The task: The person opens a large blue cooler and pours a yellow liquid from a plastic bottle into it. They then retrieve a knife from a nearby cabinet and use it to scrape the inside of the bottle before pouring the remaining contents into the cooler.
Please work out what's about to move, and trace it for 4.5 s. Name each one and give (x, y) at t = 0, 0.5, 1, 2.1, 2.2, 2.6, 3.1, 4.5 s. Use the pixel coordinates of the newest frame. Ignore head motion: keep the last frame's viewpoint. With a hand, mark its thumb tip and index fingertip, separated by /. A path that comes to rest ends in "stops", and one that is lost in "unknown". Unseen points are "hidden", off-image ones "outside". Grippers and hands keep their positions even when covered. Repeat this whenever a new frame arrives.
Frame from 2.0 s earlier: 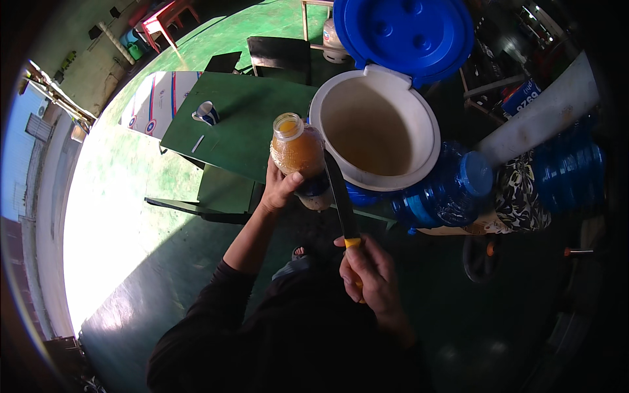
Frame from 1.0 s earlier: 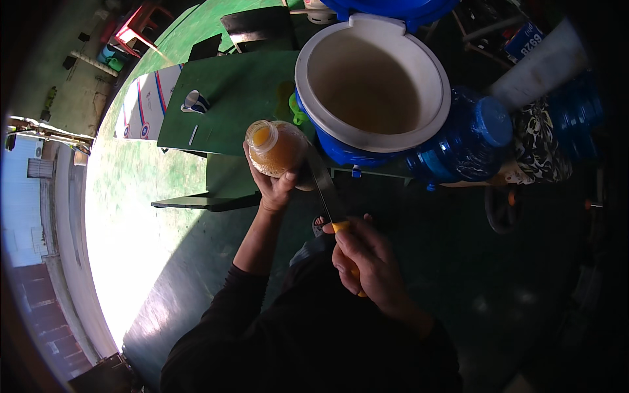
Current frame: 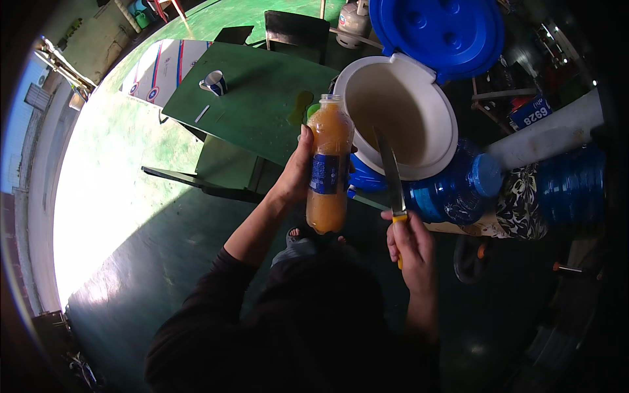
clear plastic bottle with blue label: (328, 167) (356, 175) (341, 154) (361, 186) (361, 182) (364, 179) (358, 142) (271, 163)
knife with yellow handle: (396, 196) (416, 147) (418, 186) (419, 191) (423, 191) (424, 191) (412, 172) (321, 189)
left hand: (298, 126)/(348, 139) (361, 198)/(360, 126) (348, 162)/(347, 112) (368, 227)/(378, 145) (373, 224)/(380, 141) (373, 221)/(386, 170) (379, 176)/(355, 124) (283, 165)/(266, 148)
right hand: (391, 222)/(382, 214) (360, 172)/(374, 152) (419, 217)/(431, 198) (439, 209)/(436, 199) (439, 210)/(436, 199) (440, 205)/(436, 191) (426, 194)/(419, 182) (340, 218)/(340, 190)

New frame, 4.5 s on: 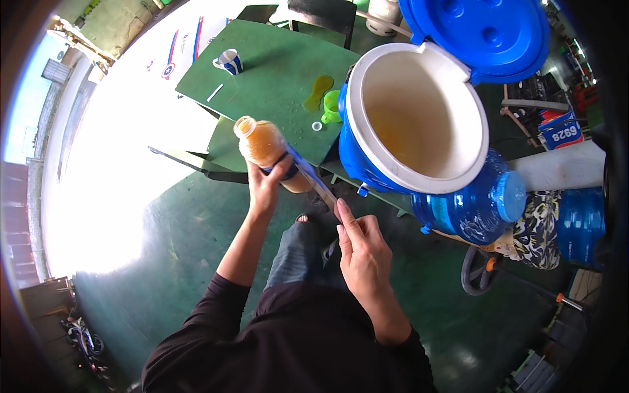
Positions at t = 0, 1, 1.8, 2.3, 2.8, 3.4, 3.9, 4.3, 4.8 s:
clear plastic bottle with blue label: (273, 155) (285, 129) stops
knife with yellow handle: (322, 193) (295, 163) (302, 152) (305, 158) (296, 154) (309, 155) (293, 151) (312, 156) (292, 158)
left hand: (285, 159)/(269, 138) (289, 140)/(284, 124) (296, 141)/(294, 130) (290, 140)/(295, 125) (302, 137)/(294, 130) (296, 142)/(296, 129) (300, 139)/(301, 132) (292, 141)/(297, 125) (300, 144)/(294, 134)
right hand: (340, 228)/(344, 198) (290, 172)/(291, 180) (301, 156)/(295, 161) (302, 163)/(298, 170) (290, 159)/(284, 165) (307, 159)/(303, 167) (287, 155)/(280, 160) (310, 161)/(307, 169) (286, 162)/(281, 167)

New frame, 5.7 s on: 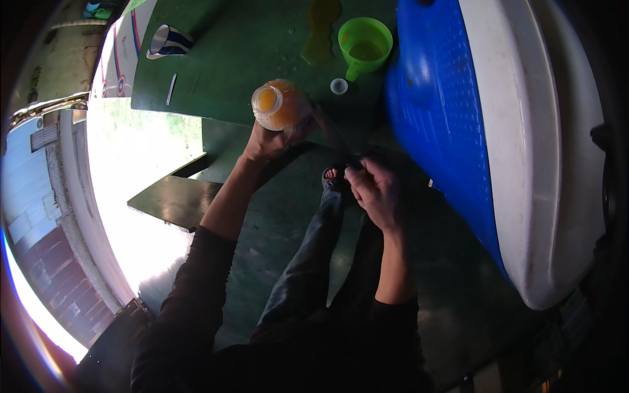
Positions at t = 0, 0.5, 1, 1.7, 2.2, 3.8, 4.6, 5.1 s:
clear plastic bottle with blue label: (285, 106) (287, 96) (283, 104) (276, 116) (279, 111) (228, 124) (161, 234) (575, 203)
knife with yellow handle: (344, 152) (324, 166) (312, 157) (309, 169) (317, 156) (304, 98) (297, 96) (297, 96)
left hand: (304, 133)/(299, 100) (304, 130)/(293, 98) (311, 118)/(295, 105) (303, 140)/(291, 116) (301, 132)/(286, 112) (257, 139)/(240, 114) (228, 322)/(153, 172) unknown
right hand: (345, 169)/(352, 185) (318, 181)/(319, 191) (303, 171)/(303, 185) (302, 185)/(305, 194) (310, 170)/(313, 183) (315, 125)/(319, 103) unknown

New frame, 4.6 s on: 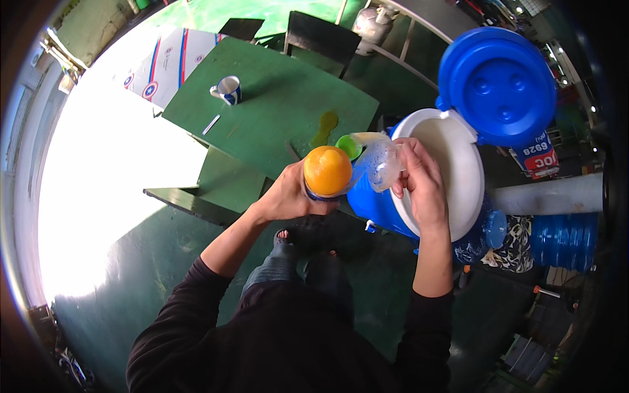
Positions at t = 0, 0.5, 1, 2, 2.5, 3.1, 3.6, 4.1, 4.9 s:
clear plastic bottle with blue label: (326, 179) (431, 204) (428, 189) (447, 191) (461, 186) (451, 155) (452, 153) (432, 144) (296, 107)
clear plastic bottle top section: (379, 162) (443, 170) (410, 158) (445, 168) (460, 164) (442, 165) (442, 167) (470, 146) (373, 191)
left hand: (333, 209)/(336, 165) (440, 175)/(441, 193) (427, 161)/(434, 174) (441, 177)/(455, 180) (456, 204)/(457, 169) (461, 172)/(446, 133) (464, 164)/(447, 124) (440, 122)/(417, 111) (262, 101)/(289, 102)
right hand: (404, 146)/(392, 150) (475, 169)/(465, 172) (438, 150)/(438, 154) (449, 192)/(449, 155) (470, 171)/(463, 161) (471, 163)/(465, 165) (481, 169)/(470, 165) (504, 168)/(494, 160) (392, 199)/(388, 189)

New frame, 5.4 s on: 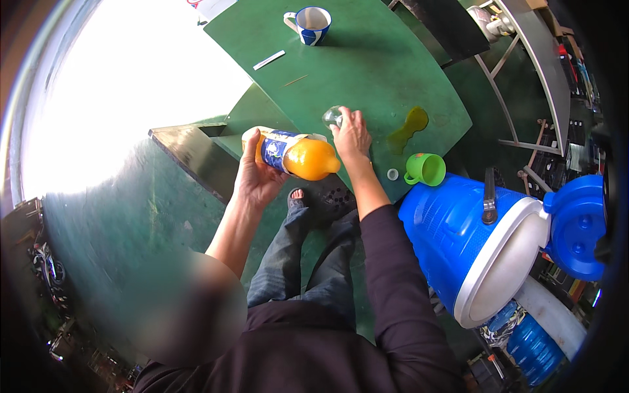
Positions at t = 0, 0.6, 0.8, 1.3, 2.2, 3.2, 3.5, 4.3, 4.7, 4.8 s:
clear plastic bottle with blue label: (287, 152) (322, 154) (418, 186) (538, 282) (509, 254) (496, 235) (497, 238) (501, 241) (505, 257) (507, 257)
knife with yellow handle: (387, 190) (400, 211) (404, 218) (466, 326) (481, 300) (479, 288) (482, 290) (485, 283) (504, 270) (508, 270)
clear plastic bottle top section: (334, 118) (385, 117) stops
left hand: (254, 129)/(274, 135) (293, 118)/(304, 123) (415, 135)/(401, 122) (548, 291)/(556, 258) (538, 244)/(522, 231) (531, 224)/(503, 195) (532, 227)/(507, 203) (534, 230)/(515, 211) (535, 254)/(520, 230) (534, 257)/(520, 230)
right hand: (333, 127)/(342, 111) (365, 186)/(375, 179) (397, 233)/(408, 225) (453, 348)/(458, 341) (474, 332)/(473, 323) (474, 315)/(481, 306) (476, 319)/(483, 309) (479, 311)/(485, 301) (496, 299)/(501, 290) (501, 298)/(506, 289)

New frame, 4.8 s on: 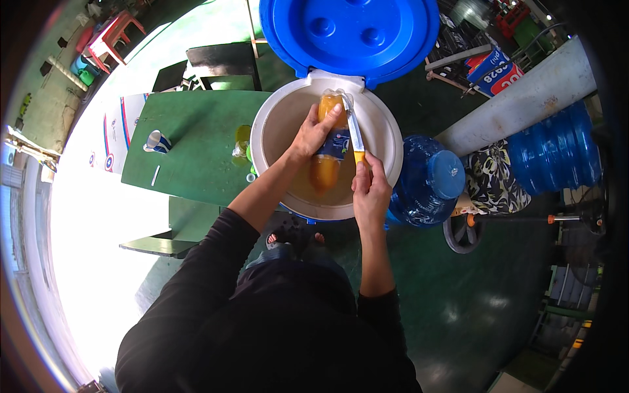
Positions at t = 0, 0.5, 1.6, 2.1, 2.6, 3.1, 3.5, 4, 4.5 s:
clear plastic bottle with blue label: (333, 136) (345, 138) (301, 126) (220, 238) (182, 245) (167, 244) (168, 231) (171, 235) (172, 236)
knife with yellow handle: (357, 140) (385, 137) (401, 149) (240, 190) (199, 213) (172, 229) (172, 214) hidden hidden
blue cooler lid: (349, 25) (349, 25) (349, 25) (349, 25) (349, 25) (341, 83) (312, 136) (301, 136) (272, 139)
left hand: (339, 106)/(332, 109) (360, 138)/(341, 109) (262, 102)/(302, 105) (190, 222)/(231, 210) (161, 231)/(189, 230) (149, 231)/(175, 227) (147, 216)/(175, 215) (150, 226)/(176, 220) (152, 231)/(176, 221)
right hand: (360, 164)/(363, 153) (399, 153)/(397, 148) (421, 162)/(414, 157) (254, 210)/(256, 192) (271, 50)/(286, 24) (351, 111)/(352, 57) (292, 168)/(303, 146) (284, 146)/(295, 127) (244, 154)/(248, 139)

